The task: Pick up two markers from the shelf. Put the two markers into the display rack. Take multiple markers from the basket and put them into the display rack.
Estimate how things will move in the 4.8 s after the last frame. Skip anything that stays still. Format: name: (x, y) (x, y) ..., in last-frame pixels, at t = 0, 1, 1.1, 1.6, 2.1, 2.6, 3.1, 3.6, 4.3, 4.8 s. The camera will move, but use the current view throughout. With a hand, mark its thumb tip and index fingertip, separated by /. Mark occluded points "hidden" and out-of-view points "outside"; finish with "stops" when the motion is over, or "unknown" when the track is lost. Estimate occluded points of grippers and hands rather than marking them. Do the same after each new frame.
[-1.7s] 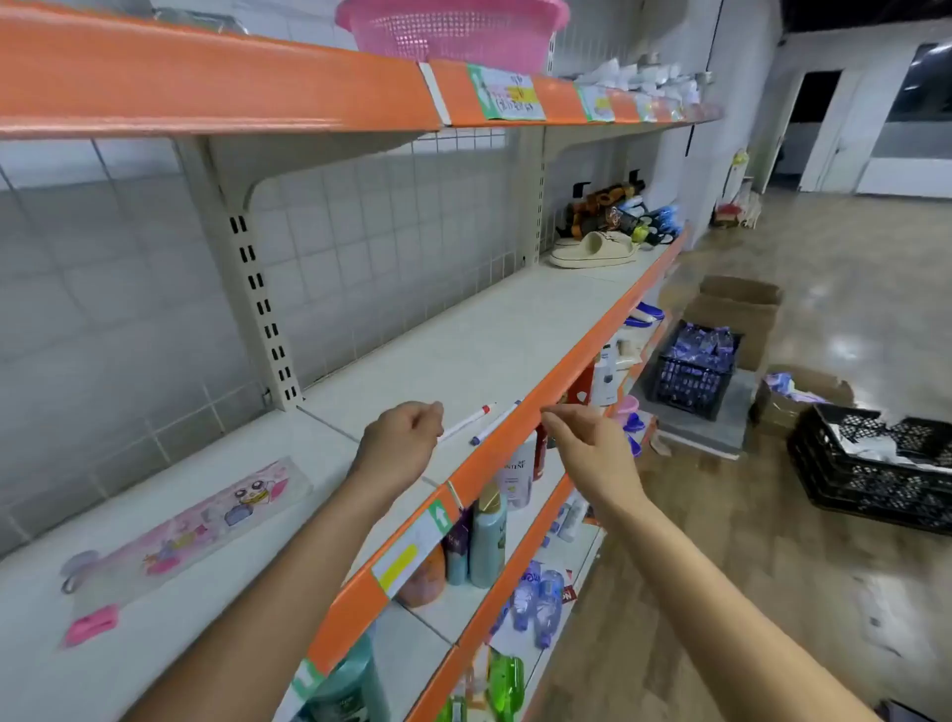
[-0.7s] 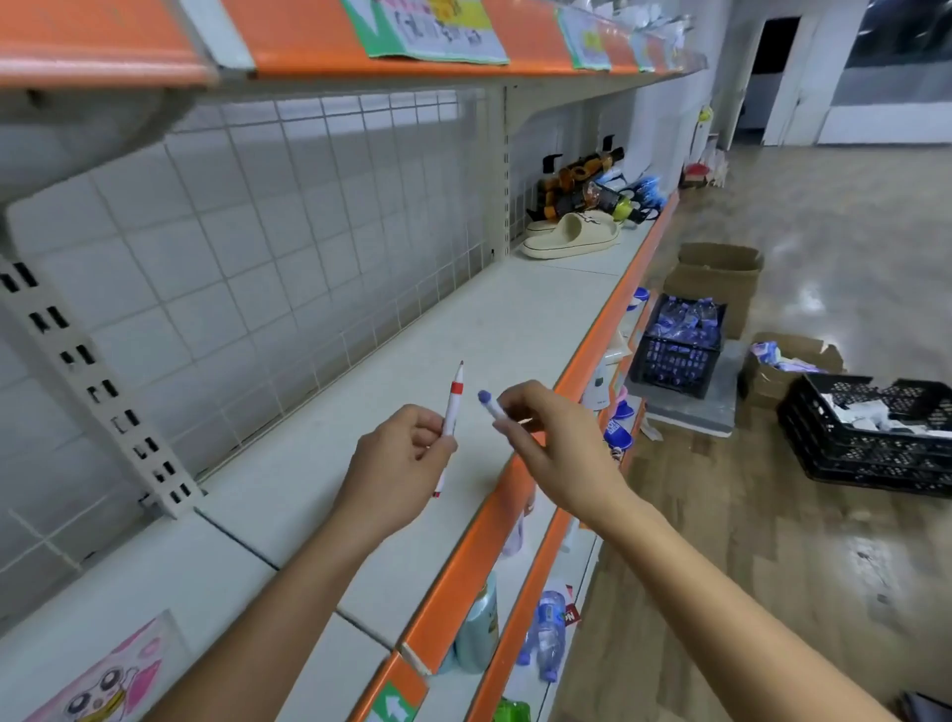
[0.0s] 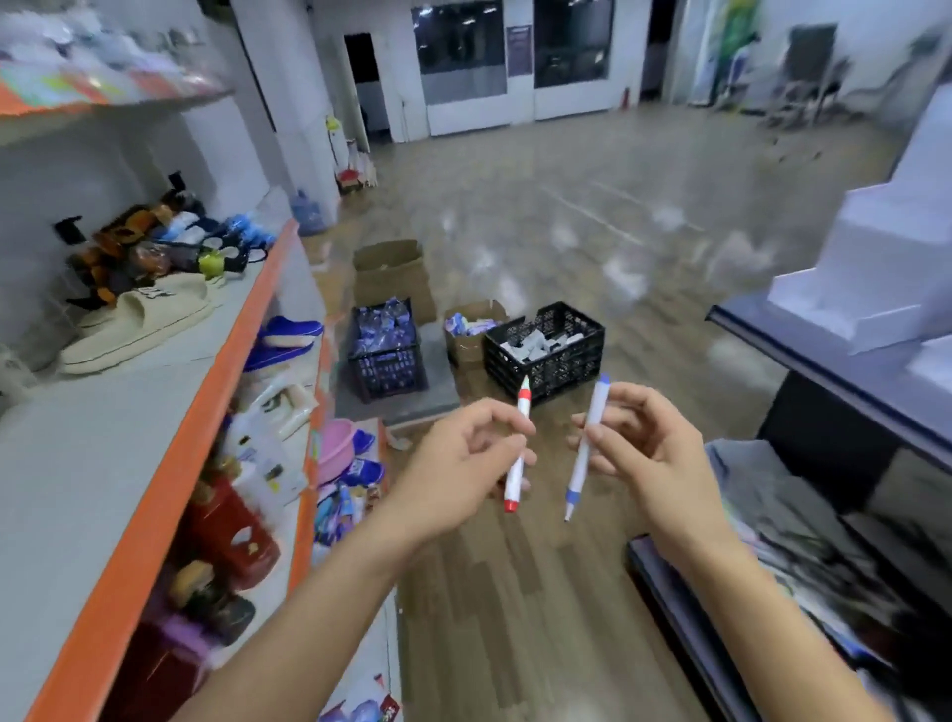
white marker with red ends: (518, 445) (865, 188) (880, 158) outside outside outside outside outside outside outside
white marker with blue ends: (586, 445) (931, 167) (949, 138) outside outside outside outside outside outside outside
left hand: (517, 439)/(531, 434) (868, 177)/(878, 178) (883, 148)/(894, 138) outside outside outside outside outside (909, 161)/(920, 167) outside
right hand: (587, 425)/(591, 395) (942, 166)/outside outside outside outside outside outside outside outside outside

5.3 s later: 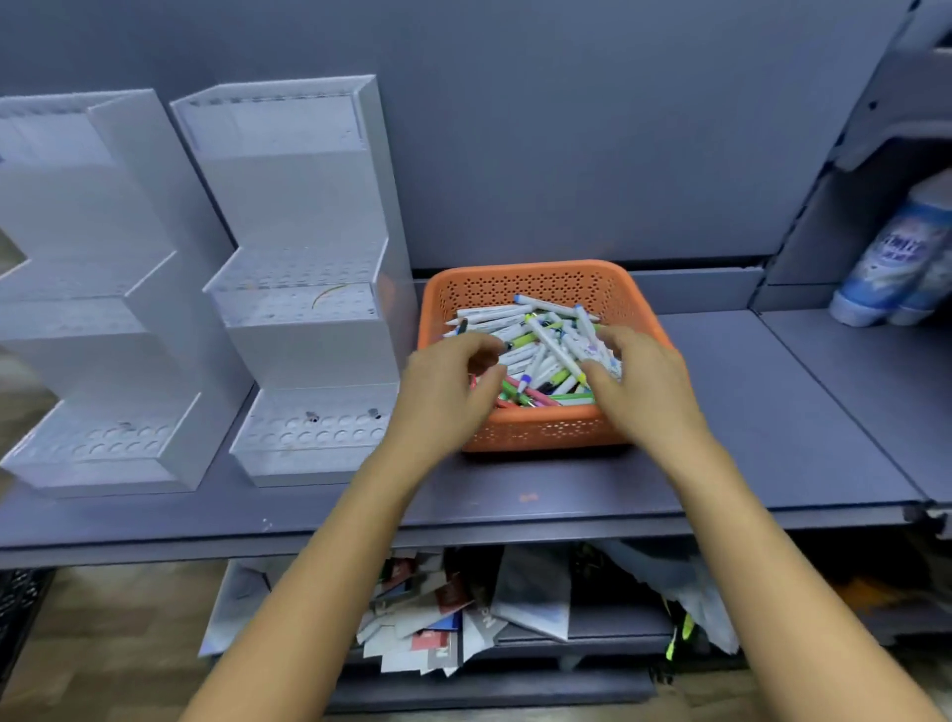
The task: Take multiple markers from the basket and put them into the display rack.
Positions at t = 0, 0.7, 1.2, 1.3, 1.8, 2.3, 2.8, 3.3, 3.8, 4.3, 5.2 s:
white marker with dark green ends: hidden hidden hidden hidden hidden hidden hidden hidden hidden (558, 266) outside
white marker with purple ends: hidden hidden hidden hidden hidden hidden hidden hidden (545, 306) (448, 258) outside
white marker with yellow ends: hidden hidden (508, 310) (504, 309) (474, 293) (538, 327) (465, 296) (490, 298) (528, 314) (416, 241) outside
white marker with blue ends: hidden hidden (533, 327) (528, 328) (475, 312) (529, 341) (468, 312) (493, 315) (462, 290) (424, 259) outside
left hand: (496, 366)/(503, 348) (519, 336)/(526, 342) (528, 306)/(554, 304) (521, 299)/(544, 308) (498, 294)/(502, 316) (555, 330)/(555, 365) (490, 279)/(499, 302) (514, 301)/(508, 281) (543, 321)/(540, 320) (444, 226)/(457, 253) outside
right hand: (588, 361)/(590, 343) (571, 358)/(579, 362) (515, 334)/(525, 360) (510, 342)/(522, 346) (580, 368)/(548, 356) (546, 343)/(547, 315) (573, 368)/(546, 352) (531, 345)/(533, 340) (539, 313)/(551, 287) (562, 216)/(551, 187) (36, 146)/(24, 120)

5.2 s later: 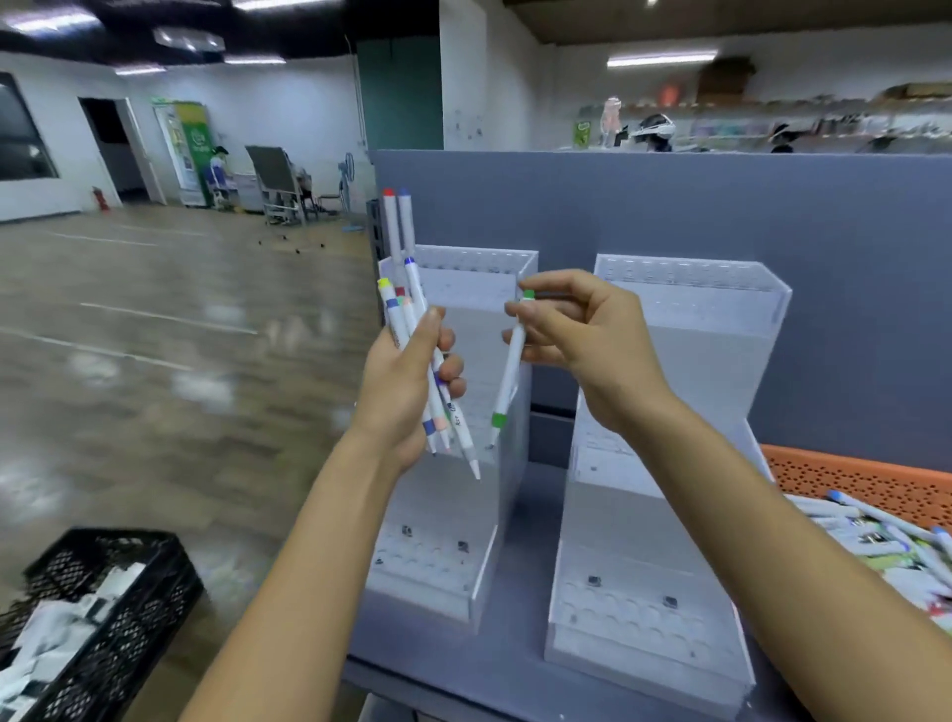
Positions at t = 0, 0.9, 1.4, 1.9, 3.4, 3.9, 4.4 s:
white marker with dark green ends: (512, 362) (445, 197) (430, 247) (419, 239) stops
white marker with gray ends: hidden hidden hidden (395, 329) (417, 234) stops
white marker with purple ends: (427, 327) (338, 263) (333, 265) (336, 246) (385, 274) (464, 175) (437, 204)
white marker with mint green ends: hidden hidden (359, 299) (356, 272) (403, 297) (400, 311) (404, 320)
white marker with peach ends: (427, 378) (364, 315) (361, 314) (369, 301) (397, 337) stops
white marker with yellow ends: (403, 342) (345, 287) (339, 287) (337, 264) (383, 301) stops
white marker with blue ends: (411, 366) (350, 310) (345, 307) (351, 291) (385, 323) (383, 329) (384, 333)
left hand: (438, 308)/(441, 315) (381, 263)/(378, 271) (371, 264)/(375, 265) (386, 248)/(378, 251) (414, 272)/(429, 277) (405, 276)/(416, 288) (413, 305)/(417, 290)
right hand: (517, 307)/(520, 288) (449, 147)/(457, 142) (417, 201)/(430, 194) (390, 311)/(394, 295) (419, 240)/(426, 206) (509, 163)/(510, 106) (461, 181)/(462, 142)

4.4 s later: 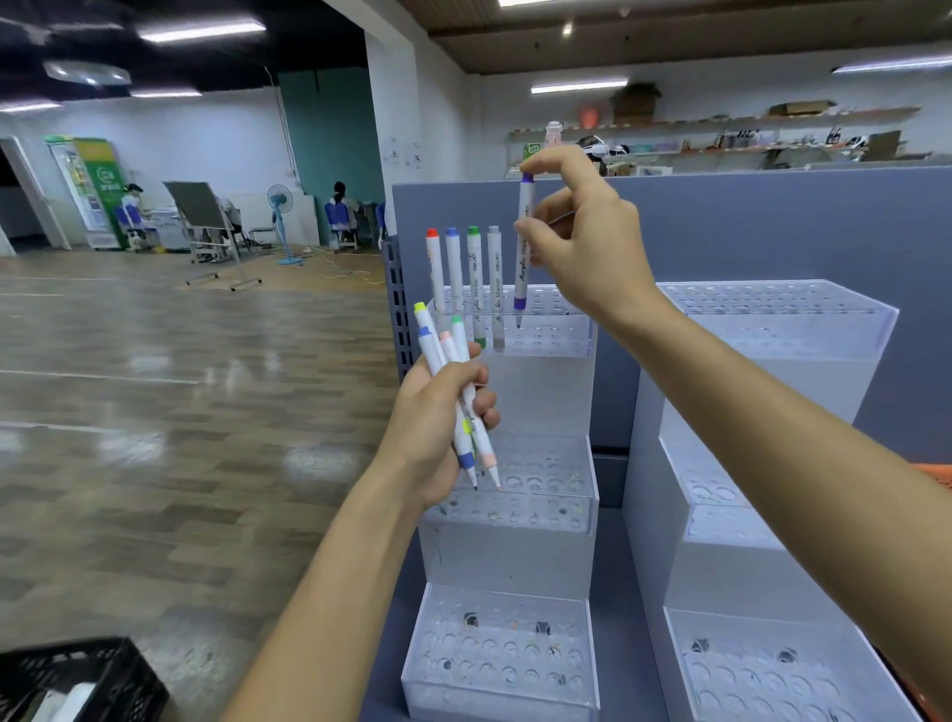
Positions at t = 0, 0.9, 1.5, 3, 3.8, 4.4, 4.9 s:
white marker with purple ends: (524, 246) (517, 284) stops
white marker with mint green ends: (467, 380) (500, 363) (554, 245) (538, 285) stops
white marker with peach ends: (469, 405) (475, 343) (480, 352) (593, 225) (558, 286) stops
white marker with yellow ends: (442, 368) (464, 352) (469, 351) (479, 360) (494, 343) (620, 233) (604, 233)
white marker with blue ends: (446, 399) (465, 390) (470, 401) (486, 403) (493, 391) (504, 385) (502, 401)
left hand: (478, 361)/(483, 344) (493, 326)/(523, 327) (496, 350)/(495, 356) (505, 355)/(532, 364) (512, 341)/(525, 348) (525, 330)/(545, 349) (518, 358)/(531, 364)
right hand: (523, 216)/(523, 172) (500, 331)/(503, 291) (560, 214)/(566, 169) (602, 189)/(625, 153) (547, 259)/(564, 245) (627, 191)/(657, 160) (605, 191)/(623, 163)

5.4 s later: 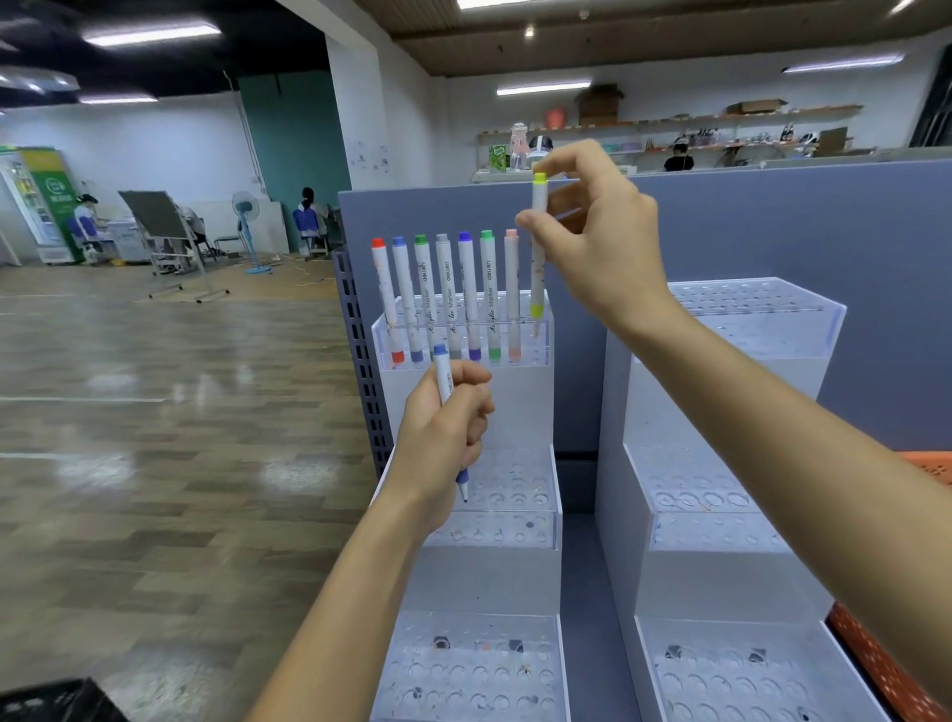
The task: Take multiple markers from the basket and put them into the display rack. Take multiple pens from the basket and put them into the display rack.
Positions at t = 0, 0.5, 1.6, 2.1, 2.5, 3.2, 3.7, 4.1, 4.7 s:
white marker with yellow ends: (538, 249) (535, 294) stops
white marker with blue ends: (451, 415) (454, 412) (407, 393) (402, 432) stops
left hand: (478, 391)/(483, 382) (473, 390)/(491, 385) (395, 509)/(402, 496) (393, 508)/(403, 491) (395, 508)/(403, 491) (528, 538)/(546, 514) (895, 628)/(902, 616) outside outside
right hand: (521, 206)/(537, 174) (523, 265)/(526, 230) (400, 354)/(410, 341) (380, 382)/(402, 373) (405, 399)/(397, 382) (729, 552)/(695, 533) outside outside outside/(947, 562)

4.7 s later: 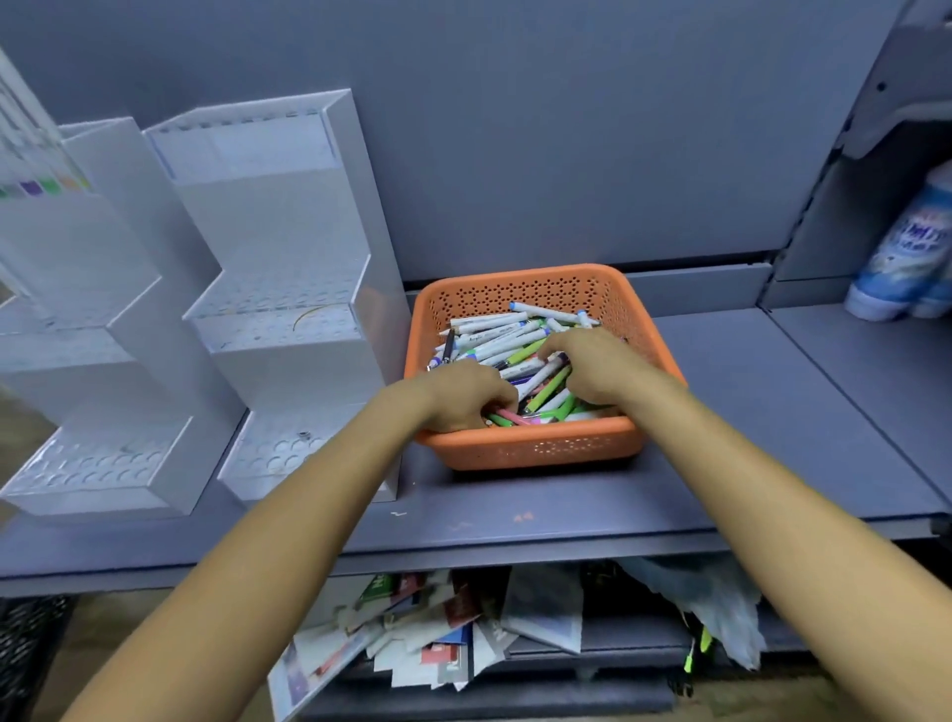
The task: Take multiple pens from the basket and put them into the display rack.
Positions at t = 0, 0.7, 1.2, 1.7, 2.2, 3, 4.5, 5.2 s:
bunch of assorted pens: (506, 415) (469, 310) (455, 305) (454, 304) (487, 319) (497, 320) (82, 279) outside
white marker with black ends: hidden hidden hidden hidden hidden hidden (155, 267) outside
left hand: (489, 423)/(495, 423) (480, 312)/(481, 327) (471, 302)/(476, 315) (478, 305)/(475, 316) (488, 323)/(486, 323) (508, 327)/(500, 332) (100, 251)/(93, 265) outside
right hand: (585, 366)/(540, 352) (568, 334)/(539, 309) (533, 359)/(525, 348) (518, 360)/(527, 355) (499, 340)/(497, 334) (507, 332)/(518, 306) (146, 203)/(122, 172) outside

